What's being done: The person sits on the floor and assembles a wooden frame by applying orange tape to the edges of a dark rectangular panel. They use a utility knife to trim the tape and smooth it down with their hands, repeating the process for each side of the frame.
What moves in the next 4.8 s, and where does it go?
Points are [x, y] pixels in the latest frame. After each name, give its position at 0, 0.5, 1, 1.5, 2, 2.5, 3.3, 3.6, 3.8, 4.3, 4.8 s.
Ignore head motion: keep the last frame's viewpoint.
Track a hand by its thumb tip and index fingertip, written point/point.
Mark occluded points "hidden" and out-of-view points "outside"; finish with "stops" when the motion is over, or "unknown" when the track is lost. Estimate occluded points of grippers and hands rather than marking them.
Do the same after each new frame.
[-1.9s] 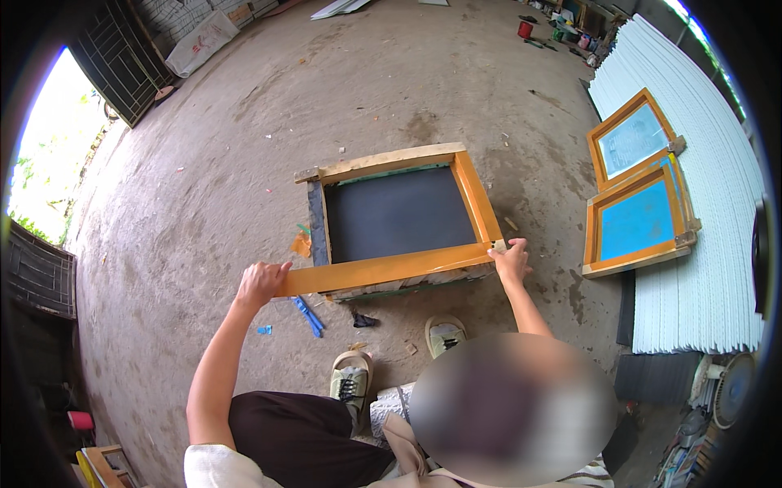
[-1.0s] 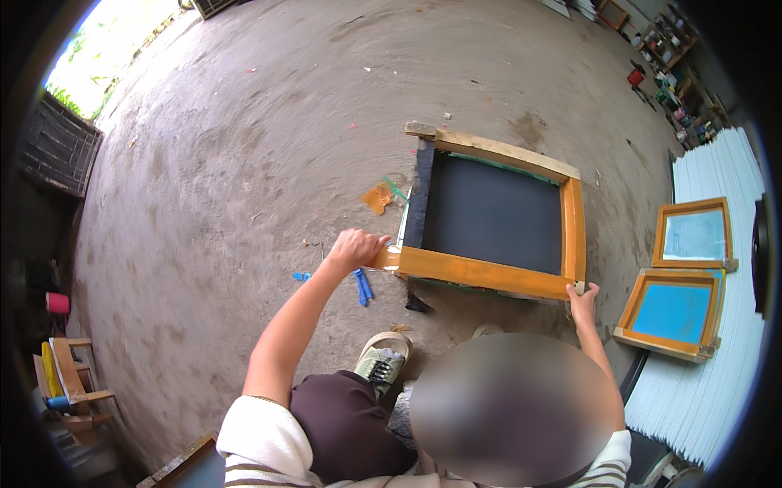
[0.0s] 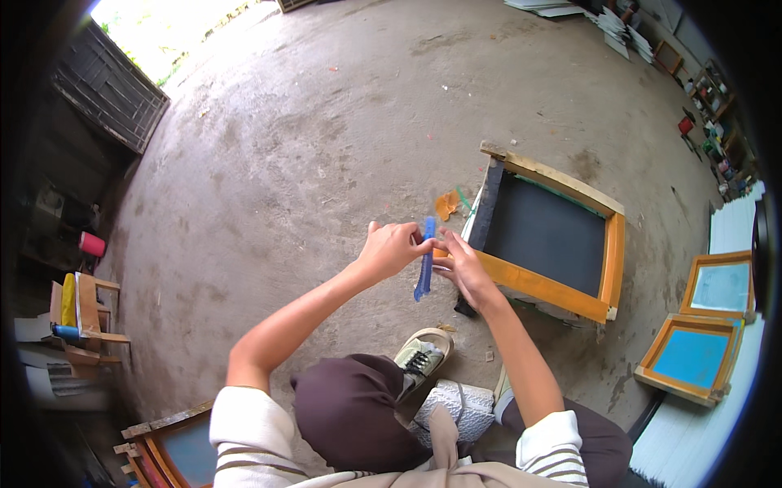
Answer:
roll of orange tape: [437, 250] [453, 255] [454, 257] [453, 257] [454, 253] [455, 252] [434, 247] [437, 246] stops
blue utility knife: [426, 259] [479, 296] [468, 317] [461, 313] [463, 311] [456, 337] [493, 281] [492, 278] [495, 282] [469, 325] [462, 349]
left hand: [435, 244]/[413, 248] [456, 277]/[470, 248] [458, 286]/[472, 250] [456, 287]/[475, 250] [453, 287]/[476, 250] [455, 286]/[479, 249] [447, 239]/[430, 241] [452, 240]/[429, 238] [453, 243]/[429, 238] stops
right hand: [443, 233]/[433, 238] [475, 266]/[479, 275] [469, 279]/[479, 276] [464, 278]/[475, 274] [466, 272]/[474, 272] [461, 310]/[465, 306] [479, 262]/[496, 264] [479, 259]/[496, 261] [489, 257]/[502, 264] [472, 290]/[477, 296] [454, 328]/[459, 326]

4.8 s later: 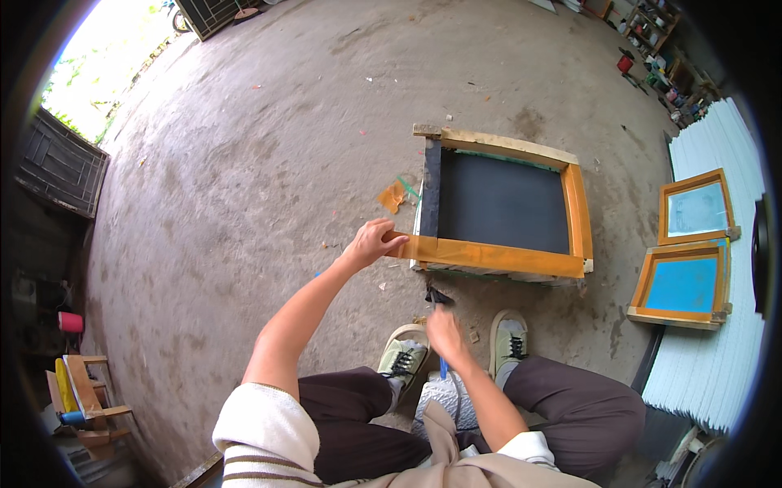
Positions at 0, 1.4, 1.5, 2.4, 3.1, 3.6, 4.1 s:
roll of orange tape: [392, 243] [345, 264] stops
strip of orange tape: [511, 260] [493, 256] [499, 257] [501, 260] [488, 246] [458, 239] [482, 201]
blue utility knife: [440, 338] [385, 281] stops
left hand: [407, 238]/[383, 235] [421, 241]/[425, 229] [429, 241]/[432, 229] [424, 241]/[417, 237] [418, 245]/[405, 238] [413, 254]/[402, 248] [416, 258]/[404, 252]
right hand: [427, 319]/[432, 315] [539, 241]/[531, 235] [567, 251]/[561, 245] [565, 261]/[568, 256] [519, 222]/[516, 219] [460, 221]/[463, 218] [511, 176]/[512, 164]

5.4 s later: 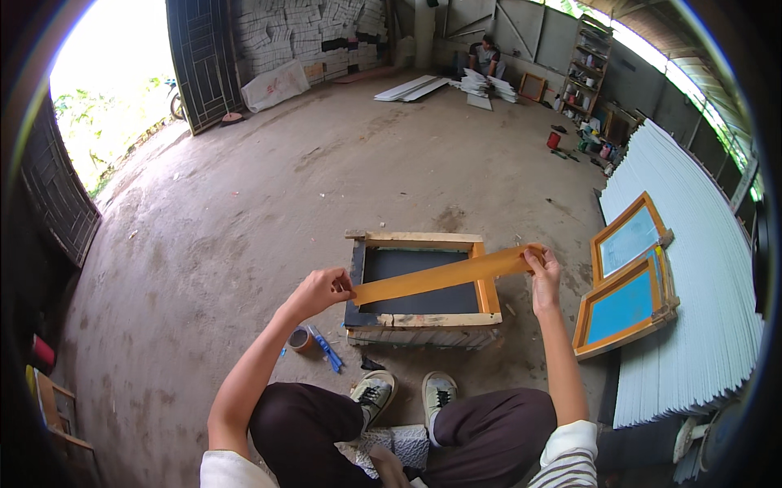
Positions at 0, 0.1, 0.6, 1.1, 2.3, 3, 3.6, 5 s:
strip of orange tape: [442, 276] [437, 276] [434, 280] [427, 281] [426, 295] [423, 329] stops
left hand: [355, 294]/[347, 289] [351, 296]/[344, 292] [338, 288]/[336, 283] [338, 284]/[338, 276] [347, 289]/[343, 287] [358, 319]/[352, 318] [358, 316]/[351, 315] [361, 325]/[358, 320]
right hand: [526, 249]/[529, 242] [522, 251]/[522, 251] [521, 257]/[526, 247] [526, 257]/[525, 258] [515, 286]/[516, 281] [496, 321]/[497, 317] [486, 314]/[489, 311] [485, 321]/[484, 318]

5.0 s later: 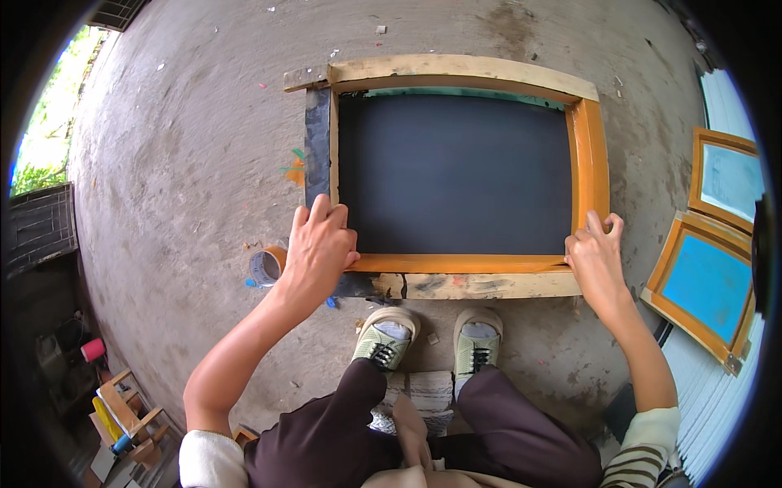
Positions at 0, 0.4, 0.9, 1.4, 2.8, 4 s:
wooden frame with dark panel: [455, 178] [455, 178] [455, 178] [455, 178] [483, 163] [472, 167]
left hand: [355, 258]/[349, 247] [355, 256]/[348, 244] [353, 253]/[343, 243] [349, 249]/[338, 229] [532, 258]/[563, 256] [547, 279]/[551, 224]
right hand: [574, 255]/[574, 250] [573, 254]/[575, 247] [573, 255]/[572, 244] [578, 247]/[575, 231] [582, 229]/[599, 195] [577, 226]/[594, 196]

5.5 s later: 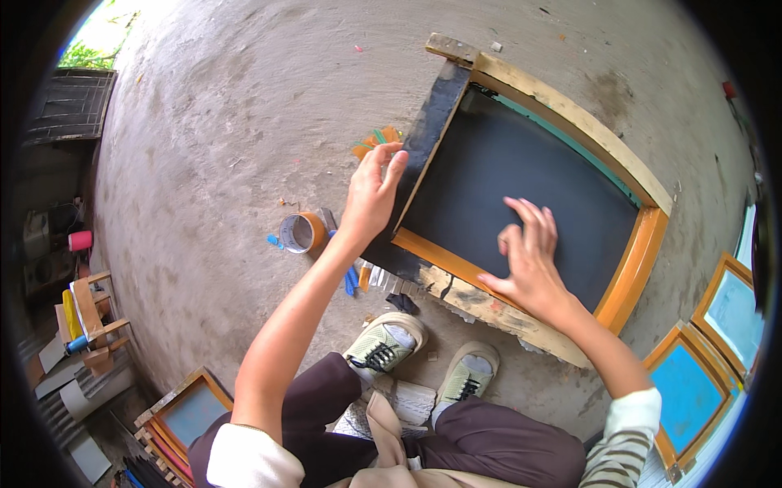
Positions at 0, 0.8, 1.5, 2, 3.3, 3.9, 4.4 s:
strip of orange tape: [481, 279] [436, 255] [492, 283] [499, 286] [503, 291] [500, 290] [496, 287]
wooden frame with dark panel: [519, 205] [527, 208] [527, 202] [535, 207] stops
left hand: [401, 152]/[395, 146] [406, 148]/[401, 149] [401, 153]/[396, 151] [430, 233]/[430, 214] [434, 245]/[423, 242] [410, 245]/[407, 240] [397, 246]/[405, 232]
right hand: [485, 276]/[509, 248] [417, 232]/[442, 201] [498, 239]/[501, 220] [567, 326]/[561, 323] stops

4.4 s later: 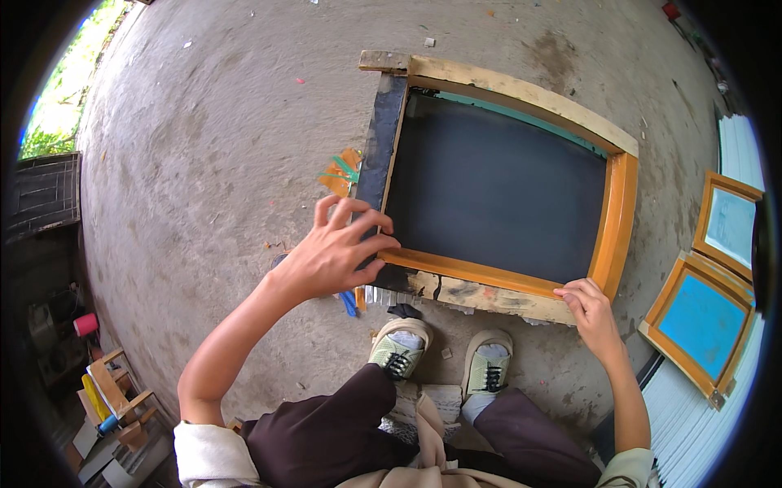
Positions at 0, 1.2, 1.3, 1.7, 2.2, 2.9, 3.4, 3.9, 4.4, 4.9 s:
strip of orange tape: [484, 274] [485, 275] [500, 277] [482, 276] [433, 265] [428, 266] [480, 273] [474, 272] [494, 276] [498, 286]
left hand: [380, 262]/[385, 247] [368, 215]/[348, 187] [366, 217]/[345, 189] [368, 215]/[349, 187] [370, 217]/[353, 191] [370, 217]/[354, 194] [363, 218]/[347, 194] [356, 216]/[344, 194] [394, 230]/[424, 212] [547, 292]/[575, 297]
right hand: [565, 296]/[560, 292] [394, 263]/[403, 264] [438, 269]/[441, 273] [368, 260]/[380, 263] [418, 258]/[428, 231] [410, 254]/[427, 223] [525, 280]/[544, 250] [473, 275]/[493, 240] [602, 272]/[618, 248] [595, 267]/[613, 239]

